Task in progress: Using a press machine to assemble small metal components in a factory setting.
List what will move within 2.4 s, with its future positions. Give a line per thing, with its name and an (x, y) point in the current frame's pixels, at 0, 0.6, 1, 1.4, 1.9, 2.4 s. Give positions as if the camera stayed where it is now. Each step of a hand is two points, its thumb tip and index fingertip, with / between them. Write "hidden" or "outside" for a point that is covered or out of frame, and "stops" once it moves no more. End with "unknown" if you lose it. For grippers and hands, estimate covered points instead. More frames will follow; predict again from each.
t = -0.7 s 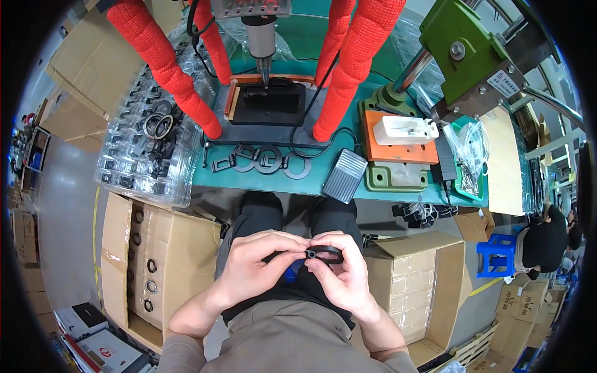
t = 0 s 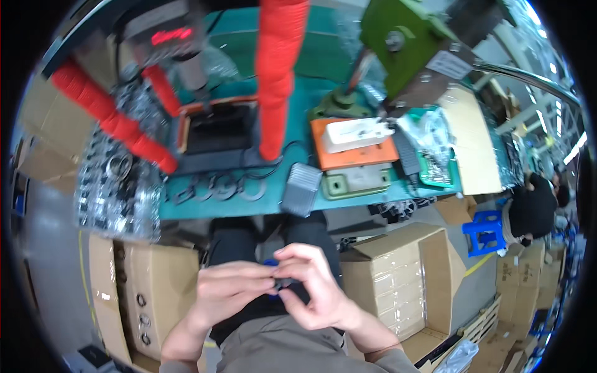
black plastic ring clamp: (287, 283) (264, 274) (263, 272) (259, 268) (242, 253) (247, 255)
left hand: (272, 289)/(275, 283) (244, 286)/(236, 275) (243, 276)/(240, 267) (243, 279)/(233, 269) (230, 268)/(220, 257) (230, 270)/(222, 261)
right hand: (287, 290)/(279, 272) (443, 170)/(442, 167) (441, 132)/(439, 130) (431, 154)/(430, 150) (441, 164)/(440, 160) (434, 168)/(434, 166)

